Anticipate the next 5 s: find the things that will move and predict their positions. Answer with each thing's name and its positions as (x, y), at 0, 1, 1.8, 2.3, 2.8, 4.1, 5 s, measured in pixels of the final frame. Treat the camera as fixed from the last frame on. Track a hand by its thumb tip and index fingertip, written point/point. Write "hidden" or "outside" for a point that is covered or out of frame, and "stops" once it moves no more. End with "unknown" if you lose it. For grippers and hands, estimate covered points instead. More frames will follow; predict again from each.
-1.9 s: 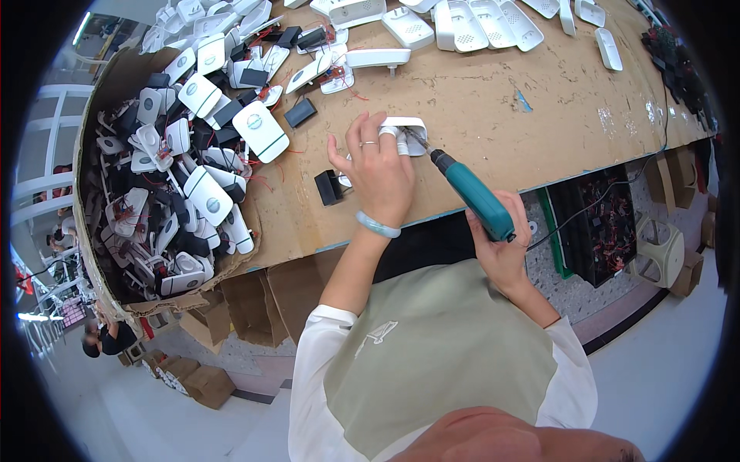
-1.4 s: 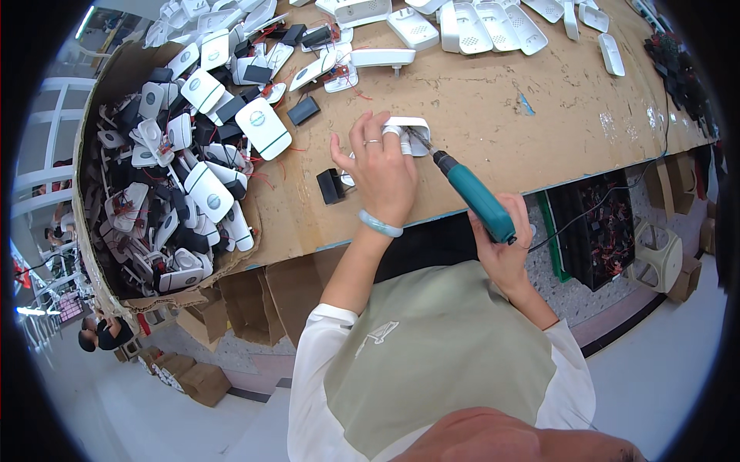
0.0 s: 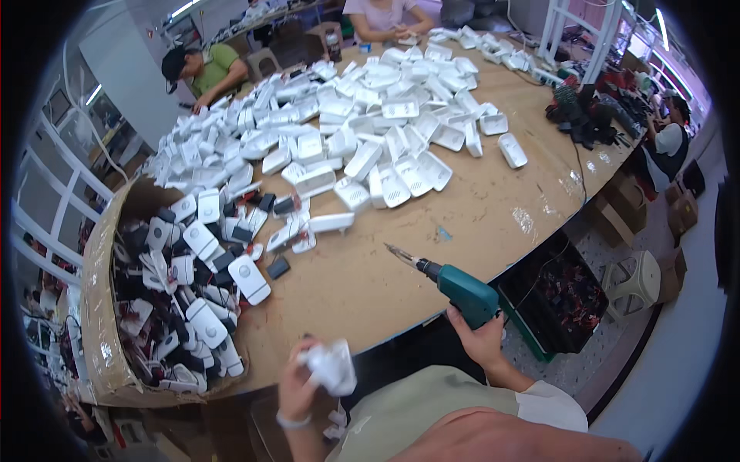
teal soldering gun: (465, 291) (475, 272) (480, 251) (482, 250) (486, 252) (472, 269) (438, 307)
white plastic housing: (332, 223) (332, 223) (357, 269) (338, 247) (338, 247) (338, 247) (349, 275)
white cover with wired black module: (249, 280) (249, 280) (249, 280) (255, 270) (292, 290) (299, 288) (317, 320)
left hand: (327, 372)/(324, 354) (288, 398)/(273, 398) (360, 298)/(358, 286) (264, 280)/(247, 279) (329, 305)/(317, 290) (278, 285)/(244, 282) (350, 296)/(349, 293)
right hand: (448, 311)/(459, 298) (456, 292)/(461, 286) (458, 273)/(461, 263) (461, 273)/(465, 261) (463, 274)/(468, 259) (450, 295)/(455, 276) (429, 321)/(437, 312)

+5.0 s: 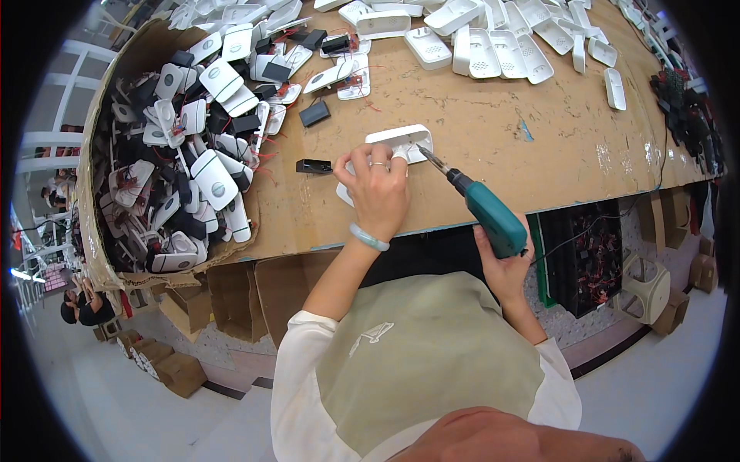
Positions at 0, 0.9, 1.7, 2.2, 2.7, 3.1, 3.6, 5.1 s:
teal soldering gun: (493, 215) (477, 206) (499, 217) (508, 222) (494, 213) (486, 202) (483, 201) (505, 211)
left hand: (394, 170)/(393, 165) (402, 165)/(397, 167) (399, 166)/(396, 164) (403, 170)/(394, 145) (393, 163)/(392, 150) (400, 151)/(397, 154) (398, 155)/(397, 142) (398, 153)/(397, 141)

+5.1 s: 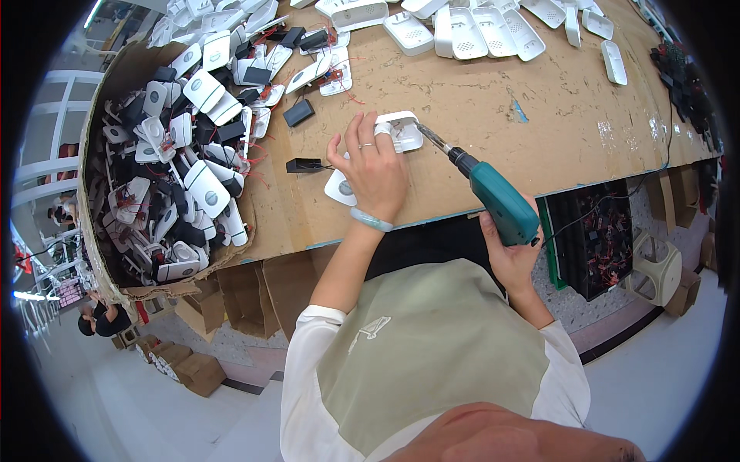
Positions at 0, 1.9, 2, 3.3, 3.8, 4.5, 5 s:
teal soldering gun: (501, 200) (580, 188) (588, 191) (610, 197) (593, 181) (573, 178) (577, 190)
white plastic housing: (495, 32) (495, 32) (495, 32) (491, 50) (372, 100) (365, 88) (395, 107)
white cover with wired black module: (306, 75) (306, 75) (306, 75) (306, 75) (306, 75) (285, 125) (291, 142)
white plastic housing: (524, 35) (524, 35) (524, 35) (518, 42) (413, 68) (412, 60) (412, 60)
left hand: (387, 145)/(384, 133) (166, 432)/(155, 380) (159, 449)/(140, 399) (502, 52)/(497, 17) (390, 69)/(393, 47) (271, 129)/(270, 124) (370, 125)/(367, 104)
right hand: (482, 214)/(494, 205) (545, 197)/(552, 184) (552, 198)/(559, 185) (583, 201)/(593, 188) (562, 186)/(570, 172) (538, 193)/(549, 175) (539, 202)/(555, 182)

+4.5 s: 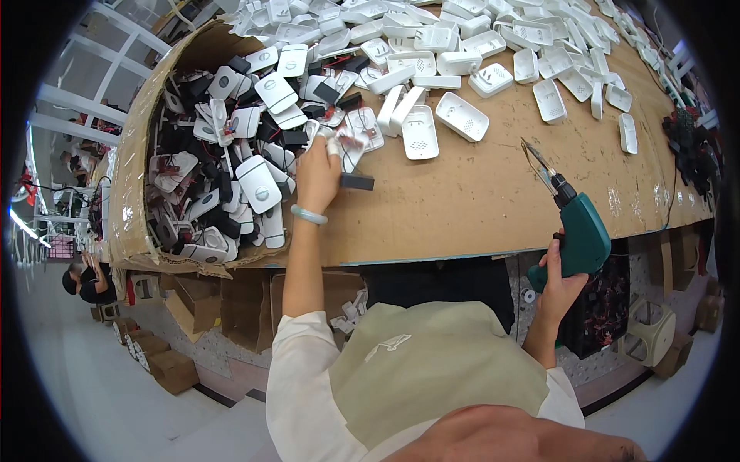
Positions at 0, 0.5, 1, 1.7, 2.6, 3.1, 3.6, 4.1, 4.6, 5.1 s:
teal soldering gun: (583, 231) (586, 242) (585, 231) (575, 235) (528, 275) (513, 263) (510, 259) (509, 261) (529, 266) (539, 266)
white plastic housing: (420, 133) (443, 155) (448, 176) (448, 176) (456, 189) (459, 192) (459, 190) stops
white cover with wired black module: (345, 148) (345, 165) (359, 165) (381, 165) (397, 209) stops
left hand: (330, 148)/(329, 144) (419, 166)/(419, 147) (403, 164)/(361, 124) (375, 170)/(378, 157) (453, 211)/(449, 205) (456, 207)/(450, 203) (455, 207)/(450, 200) (455, 207)/(451, 201) (454, 205)/(449, 198) (442, 221)/(451, 204)
right hand: (553, 243)/(563, 228) (553, 250)/(568, 235) (555, 241)/(567, 227) (546, 245)/(555, 234) (512, 283)/(523, 276) (503, 272)/(514, 265) (503, 270)/(513, 264) (502, 272)/(514, 263) (514, 273)/(523, 269) (523, 274)/(534, 269)

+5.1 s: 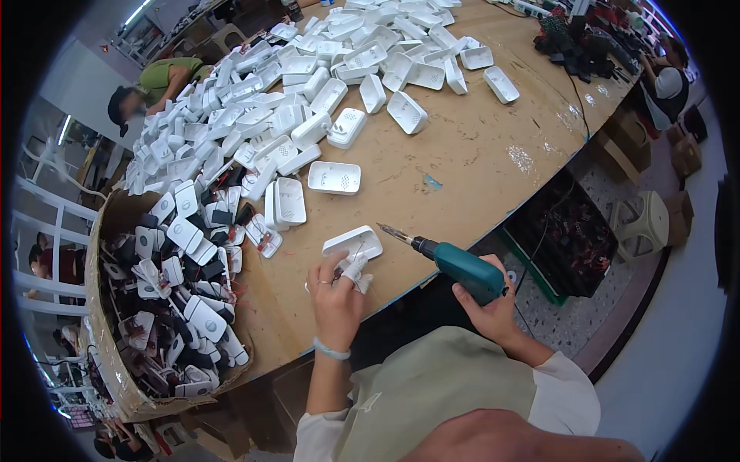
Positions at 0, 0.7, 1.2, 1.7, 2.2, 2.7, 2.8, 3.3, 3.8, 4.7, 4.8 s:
teal soldering gun: (468, 269) (484, 258) (471, 282) (471, 278) (446, 281) (437, 278) (436, 279) (436, 279) (460, 276) (479, 247) (469, 250)
white plastic housing: (353, 246) (354, 248) (354, 248) (354, 245) (359, 244) (360, 244) (360, 244) (360, 245) (361, 244) (308, 390) (322, 386)
white cover with wired black module: (319, 290) (319, 290) (319, 290) (319, 290) (319, 290) (319, 290) (319, 290) (319, 290) (319, 290) (315, 403) (329, 400)
left hand: (361, 280)/(358, 263) (350, 267)/(319, 249) (352, 269)/(344, 259) (358, 260)/(356, 245) (365, 256)/(355, 254) (367, 255)/(356, 252) (367, 255)/(356, 252) (367, 255)/(357, 252) (367, 254)/(355, 250) (309, 391)/(307, 375) (320, 388)/(322, 379)
right hand: (456, 285)/(465, 275) (463, 281)/(476, 263) (455, 296)/(465, 281) (455, 295)/(465, 282) (440, 293)/(447, 280) (436, 290)/(441, 277) (437, 292)/(441, 278) (438, 293)/(441, 278) (448, 290)/(457, 279) (460, 271)/(467, 253) (453, 272)/(462, 253)

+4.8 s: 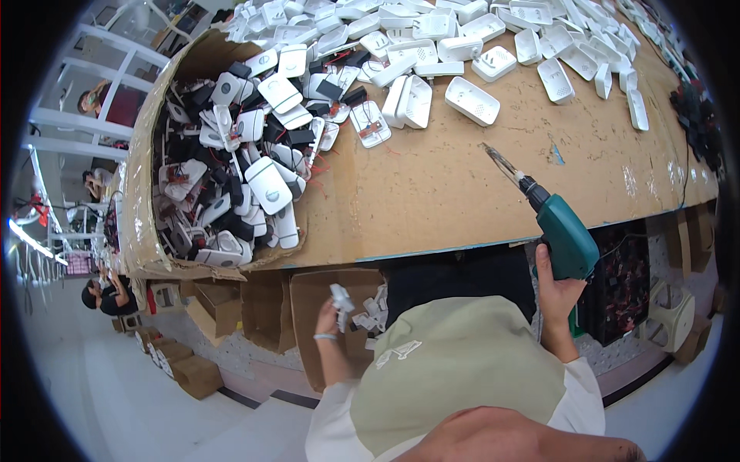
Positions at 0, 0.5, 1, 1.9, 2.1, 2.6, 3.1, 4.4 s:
teal soldering gun: (565, 234) (569, 228) (597, 232) (580, 233) (572, 237) (561, 248) (535, 234) (523, 233)
white cover with wired black module: (370, 124) (370, 124) (370, 124) (375, 169) (397, 194) (432, 210) (464, 194) (414, 209)
white plastic housing: (394, 102) (394, 102) (459, 170) (461, 171) (461, 171) (461, 171) (466, 166) (466, 168)
white plastic housing: (407, 102) (407, 102) (457, 150) (446, 146) stops
left hand: (339, 301)/(343, 294) (353, 271)/(333, 267) (434, 170)/(445, 149) (366, 170)/(363, 164) (386, 206)/(382, 199) (447, 215)/(451, 203) (457, 189)/(453, 183) (461, 188)/(454, 181)
right hand: (543, 247)/(557, 234) (541, 242)/(552, 227) (568, 242)/(577, 234) (550, 244)/(563, 232) (546, 250)/(560, 235) (537, 258)/(551, 246) (524, 244)/(534, 237) (521, 244)/(531, 235)

